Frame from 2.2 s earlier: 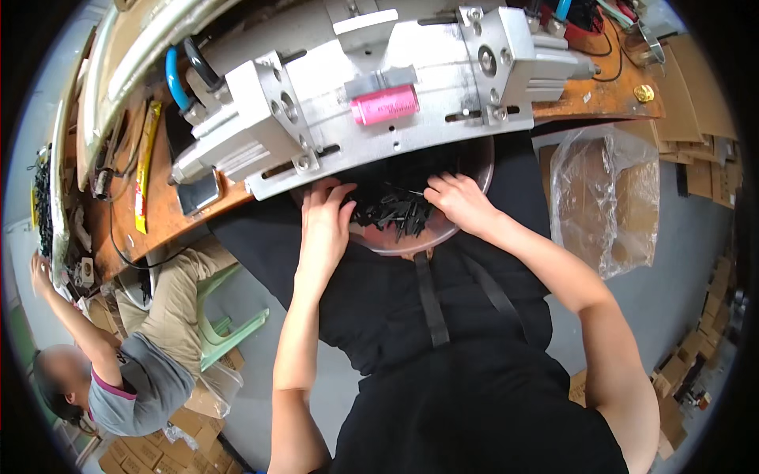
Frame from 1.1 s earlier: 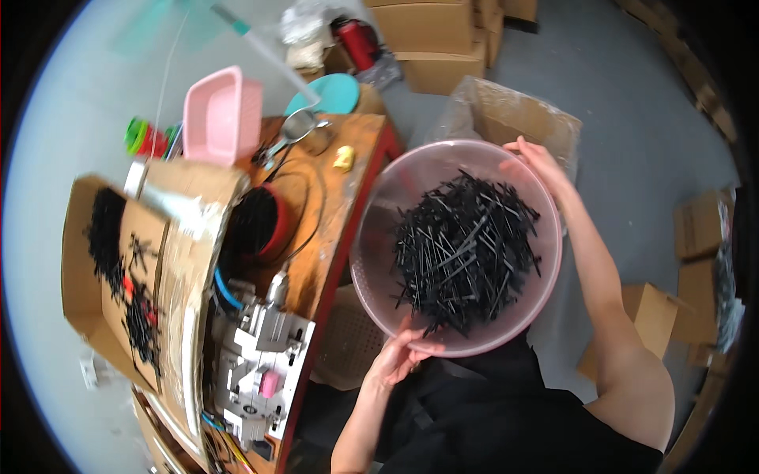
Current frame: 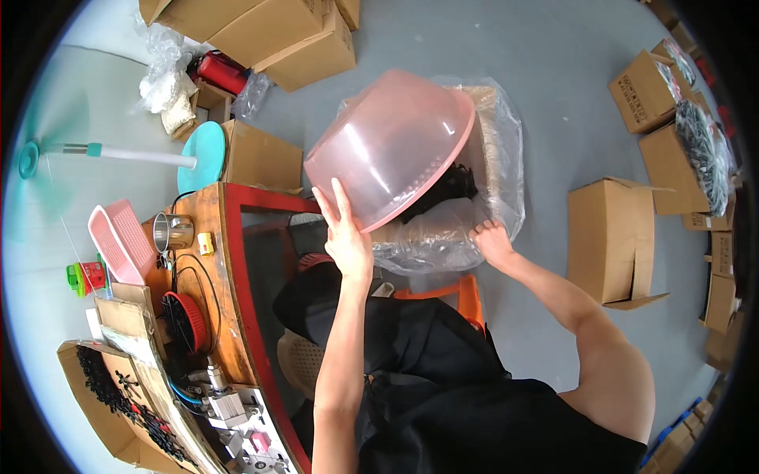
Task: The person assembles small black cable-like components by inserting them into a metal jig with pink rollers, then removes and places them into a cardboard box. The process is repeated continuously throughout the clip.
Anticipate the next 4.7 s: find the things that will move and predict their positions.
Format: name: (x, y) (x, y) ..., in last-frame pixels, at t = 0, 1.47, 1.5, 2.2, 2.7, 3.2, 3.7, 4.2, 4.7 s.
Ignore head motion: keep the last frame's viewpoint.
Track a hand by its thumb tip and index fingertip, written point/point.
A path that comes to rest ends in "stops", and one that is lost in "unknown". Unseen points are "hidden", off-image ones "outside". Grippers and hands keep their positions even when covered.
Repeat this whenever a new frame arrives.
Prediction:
translucent pink basin: (389, 148) (361, 367) (362, 362) (389, 344) (270, 469) stops
plastic-lined cardboard box: (457, 184) (255, 429) stops
bunch of black capped stems: hidden (168, 468) (168, 468) (176, 435) (180, 441) stops
black capped stem: hidden hidden hidden hidden outside (219, 473) outside (256, 432) (258, 440)
black capped stem: hidden hidden hidden hidden hidden hidden hidden (147, 412) (249, 430)
left hand: (348, 223)/(330, 178) (372, 372)/(368, 369) (374, 360)/(370, 357) (398, 331)/(398, 326) outside (220, 473)/(216, 472) outside (299, 433)/(262, 436) (300, 444)/(260, 449)
right hand: (481, 242)/(478, 238) (228, 450)/(232, 445) (204, 459)/(208, 456) (187, 447)/(188, 443) (156, 435)/(154, 432) (152, 416)/(149, 417) (121, 420)/(121, 415) (146, 419)/(142, 408) (280, 433)/(246, 440)

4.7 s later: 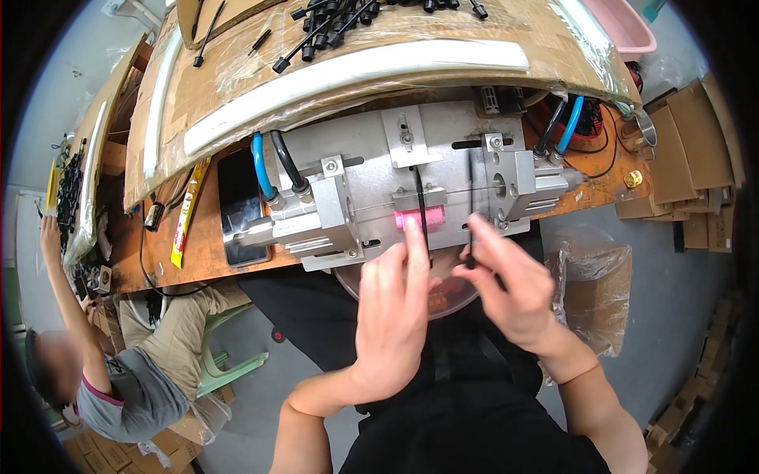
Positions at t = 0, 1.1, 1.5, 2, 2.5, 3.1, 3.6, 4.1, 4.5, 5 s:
black capped stem: hidden (314, 29) (395, 196) (414, 196) hidden hidden hidden hidden hidden hidden
black capped stem: hidden hidden hidden (577, 116) (423, 211) (362, 181) (357, 181) (609, 97) (517, 247) (424, 211)
black capped stem: hidden hidden hidden hidden (323, 11) (391, 172) (344, 260) (424, 198) (413, 198) hidden
left hand: (418, 280)/(414, 219) (255, 97)/(266, 77) (399, 274)/(396, 214) (424, 268)/(424, 209) (296, 35)/(301, 15) (390, 253)/(396, 192) (366, 309)/(346, 275) (419, 268)/(424, 215) (414, 274)/(415, 216) (393, 303)/(391, 247)
right hand: (464, 262)/(474, 214) outside outside (545, 210)/(559, 190) (428, 269)/(423, 222) (349, 35)/(338, 33) (415, 227)/(396, 208) (646, 229)/(628, 134) (494, 262)/(514, 232) (431, 269)/(427, 222)

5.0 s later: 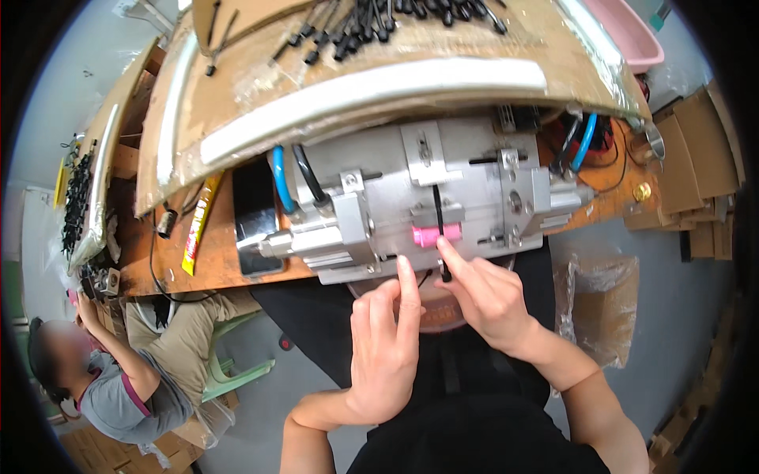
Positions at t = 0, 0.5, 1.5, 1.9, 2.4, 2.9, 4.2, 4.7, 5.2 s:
black capped stem: (440, 225) (441, 294) hidden hidden hidden hidden hidden hidden hidden
black capped stem: hidden hidden (445, 208) (447, 235) hidden hidden hidden hidden hidden
black capped stem: hidden hidden (662, 67) (455, 239) (437, 230) hidden hidden hidden hidden
black capped stem: hidden hidden hidden hidden (346, 121) (442, 210) hidden hidden hidden
black capped stem: hidden hidden hidden hidden hidden hidden (331, 119) (428, 215) hidden
black capped stem: hidden hidden hidden hidden hidden hidden hidden (618, 94) (438, 230)
left hand: (408, 315)/(408, 261) (355, 29)/(360, 14) (439, 280)/(446, 221) (276, 71)/(293, 48) (354, 237)/(361, 159) (442, 280)/(447, 227) (344, 231)/(350, 156) (430, 285)/(439, 225) (302, 71)/(312, 54)
right hand: (446, 283)/(443, 237) (397, 26)/(387, 12) (685, 161)/(661, 97) (460, 284)/(458, 241) (484, 97)/(472, 52) unknown

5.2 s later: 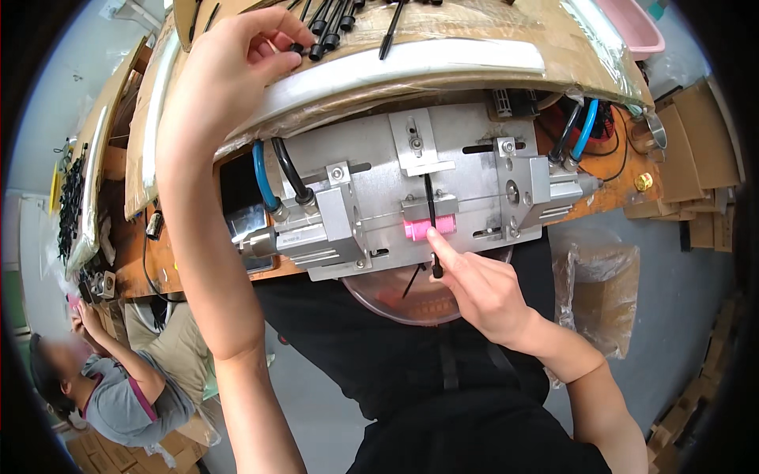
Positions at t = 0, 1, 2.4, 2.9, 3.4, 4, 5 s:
black capped stem: (304, 30) (430, 204) hidden hidden hidden hidden hidden
black capped stem: hidden hidden hidden (501, 248) (436, 219) hidden hidden
left hand: (284, 62)/(294, 44) (426, 280)/(434, 217) (416, 294)/(422, 229) (415, 274)/(425, 206) (343, 29)/(344, 3) (322, 35)/(339, 11) (309, 201)/(318, 173)
right hand: (442, 277)/(432, 227) outside outside (489, 272)/(502, 234) (442, 277)/(440, 229) outside outside

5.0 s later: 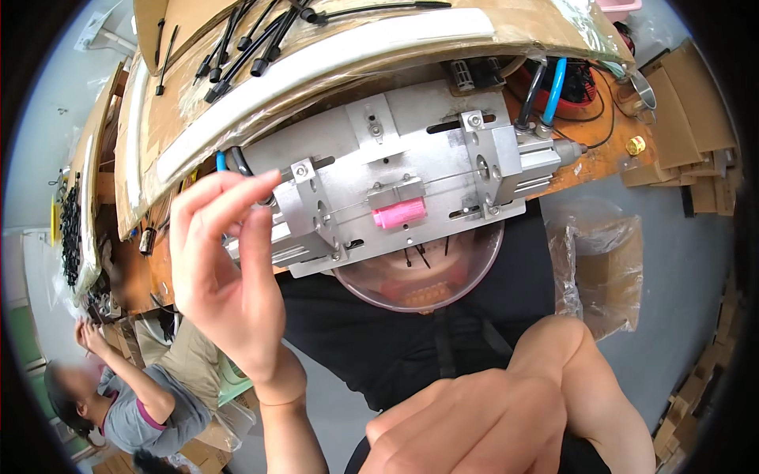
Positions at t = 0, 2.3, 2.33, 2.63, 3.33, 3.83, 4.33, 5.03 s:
black capped stem: hidden hidden hidden (289, 20) (372, 201) (396, 192) hidden hidden
black capped stem: hidden hidden hidden hidden outside (537, 99) (404, 206) hidden
left hand: (259, 208)/(259, 180) (441, 259)/(456, 231) (359, 162)/(361, 127) (274, 50)/(284, 37) (397, 271)/(375, 213) (415, 261)/(399, 205) (394, 299)/(359, 242) (264, 95)/(268, 65)
right hand: outside (537, 169)/(536, 156) (534, 124)/(532, 104) outside (597, 25)/(550, 2) (509, 200)/(524, 151) (417, 260)/(402, 210) outside

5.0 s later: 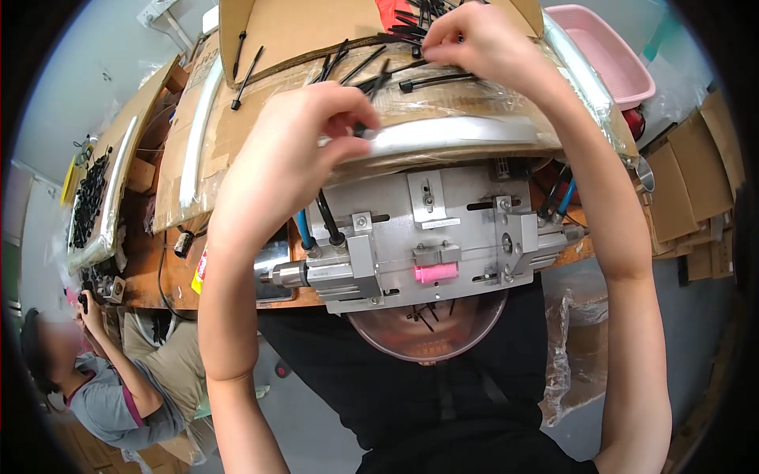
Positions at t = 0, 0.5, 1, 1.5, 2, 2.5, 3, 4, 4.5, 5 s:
black capped stem: (374, 95) (441, 251) (446, 268) hidden hidden hidden hidden hidden hidden hidden
black capped stem: (436, 45) (467, 150) (483, 268) (441, 266) (440, 276) hidden hidden hidden hidden hidden
black capped stem: hidden hidden hidden hidden hidden (527, 184) (443, 268) hidden hidden hidden
black capped stem: hidden hidden hidden hidden hidden hidden (353, 91) (449, 278) hidden hidden
black capped stem: (439, 81) (439, 81) (439, 81) (439, 81) (439, 81) (439, 81) (439, 81) (472, 267) (447, 267) hidden
black capped stem: hidden hidden hidden hidden hidden hidden hidden hidden (342, 150) (439, 254)
left hand: (356, 147)/(366, 122) (434, 316)/(445, 265) (402, 253)/(430, 191) (329, 78)/(342, 54) (406, 321)/(417, 264) (442, 315)/(440, 255) (344, 85)/(325, 76) (298, 137)/(308, 116) (339, 214)/(341, 147) (434, 321)/(443, 270)
right hand: (430, 49)/(434, 45) (608, 78)/(579, 51) (473, 319)/(484, 279) (442, 321)/(441, 276) (412, 55)/(406, 42) (506, 271)/(510, 244) (444, 314)/(437, 272) (470, 318)/(469, 290) (454, 314)/(457, 274) (493, 304)/(504, 265)

